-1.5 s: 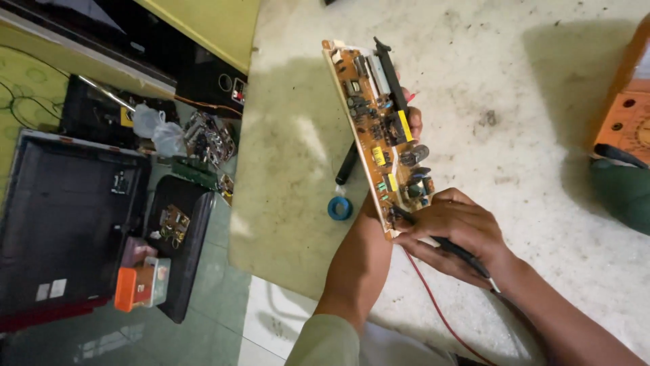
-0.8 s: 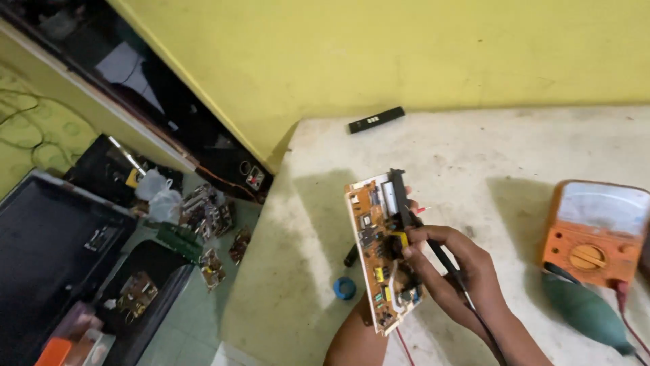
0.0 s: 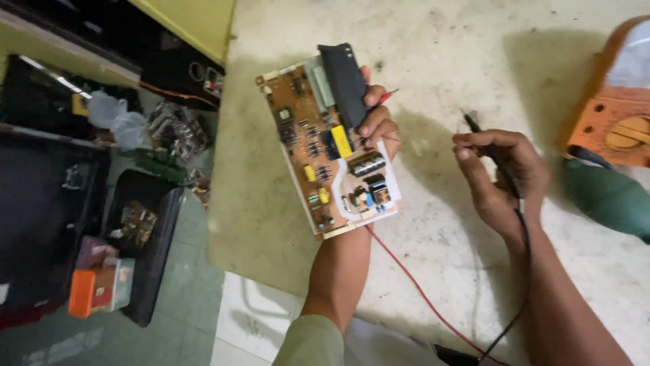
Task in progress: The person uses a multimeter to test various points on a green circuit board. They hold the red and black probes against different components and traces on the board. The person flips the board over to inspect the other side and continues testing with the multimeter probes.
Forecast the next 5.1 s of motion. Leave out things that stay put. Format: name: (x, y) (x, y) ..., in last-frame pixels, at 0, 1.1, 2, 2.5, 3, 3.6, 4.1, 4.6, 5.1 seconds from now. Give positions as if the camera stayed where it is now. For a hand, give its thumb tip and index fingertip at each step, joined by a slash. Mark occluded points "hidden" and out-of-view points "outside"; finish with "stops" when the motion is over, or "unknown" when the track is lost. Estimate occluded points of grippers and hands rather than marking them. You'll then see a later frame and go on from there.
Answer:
green and brown circuit board: (327, 144) (340, 153) (389, 175) (383, 174) (456, 154) (441, 154) (440, 153) (440, 151) (449, 137)
red multimeter probe: (385, 98) (396, 105) hidden hidden (384, 132) (385, 135) (392, 143) (373, 157) (345, 145)
black multimeter probe: (494, 155) (501, 151) (518, 141) (507, 140) (546, 159) (507, 145) (527, 147) (521, 138) (550, 128)
left hand: (339, 103)/(366, 71) (316, 109)/(379, 78) (398, 125)/(463, 115) (381, 133)/(442, 116) (415, 102)/(406, 94) (407, 118)/(400, 121) (410, 132)/(399, 119) (402, 145)/(410, 126) (377, 124)/(385, 115)
right hand: (461, 147)/(470, 143) (470, 147)/(477, 146) (463, 149)/(498, 118) (458, 159)/(486, 131) (516, 157)/(515, 120) (474, 136)/(497, 102) (494, 139)/(507, 108) (484, 136)/(502, 104) (505, 130)/(529, 95)

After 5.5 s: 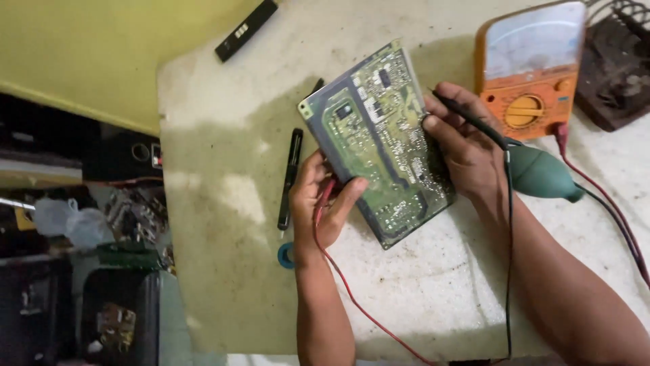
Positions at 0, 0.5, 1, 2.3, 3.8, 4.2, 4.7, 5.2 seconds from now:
green and brown circuit board: (378, 145) (385, 152) (379, 166) stops
red multimeter probe: (326, 193) (327, 182) (323, 182) (348, 187) (365, 190) stops
black multimeter probe: (469, 118) (456, 135) (442, 142) (432, 125) (436, 124) (430, 122) (421, 114) (419, 114)
left hand: (363, 181)/(337, 146) (337, 170)/(320, 143) (341, 173)/(330, 140) (367, 185)/(372, 174) (382, 192)/(384, 182) (384, 189)/(384, 182) stops
right hand: (426, 123)/(442, 89) (419, 131)/(432, 102) (409, 142)/(418, 115) (417, 114)/(416, 114) (424, 115)/(422, 112) (411, 113)/(410, 108) (404, 109)/(401, 102) (403, 109)/(402, 102)

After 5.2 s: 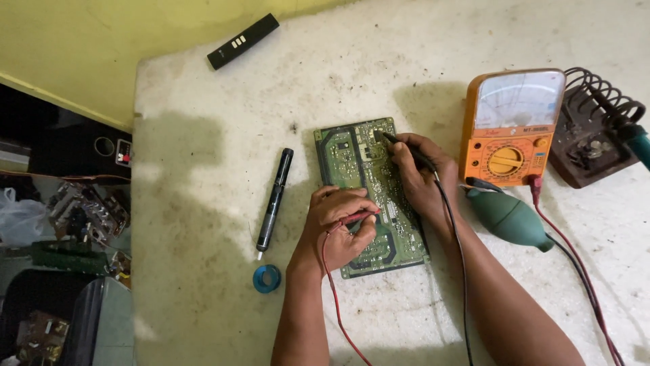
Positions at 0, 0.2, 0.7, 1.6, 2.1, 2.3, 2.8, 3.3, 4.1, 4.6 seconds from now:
red multimeter probe: (355, 217) (355, 216) (358, 217) (354, 218) (354, 218) (356, 217) (355, 217) (356, 217) (360, 201) (348, 188)
left hand: (375, 221)/(374, 210) (369, 215)/(370, 201) (373, 220)/(376, 214) (374, 221)/(376, 212) (374, 221)/(375, 213) (372, 221)/(373, 213) (374, 222)/(375, 214) (374, 221)/(376, 212) (377, 207)/(373, 210) (365, 196)/(367, 188)

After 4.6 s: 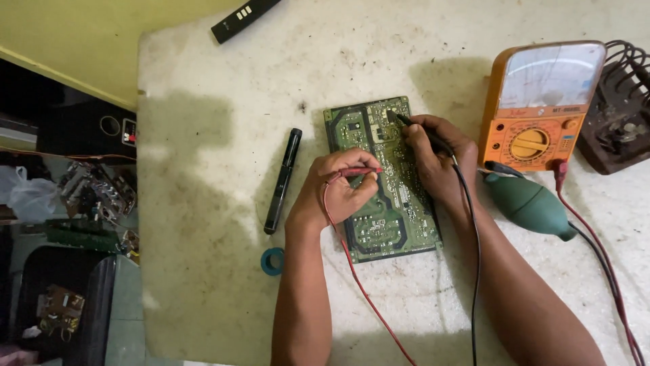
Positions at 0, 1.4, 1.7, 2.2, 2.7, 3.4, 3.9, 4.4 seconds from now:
red multimeter probe: (359, 171) (357, 163) (358, 184) (355, 167) stops
left hand: (376, 179)/(378, 171) (373, 165)/(375, 156) (376, 186)/(383, 178) (370, 167)/(374, 160) stops

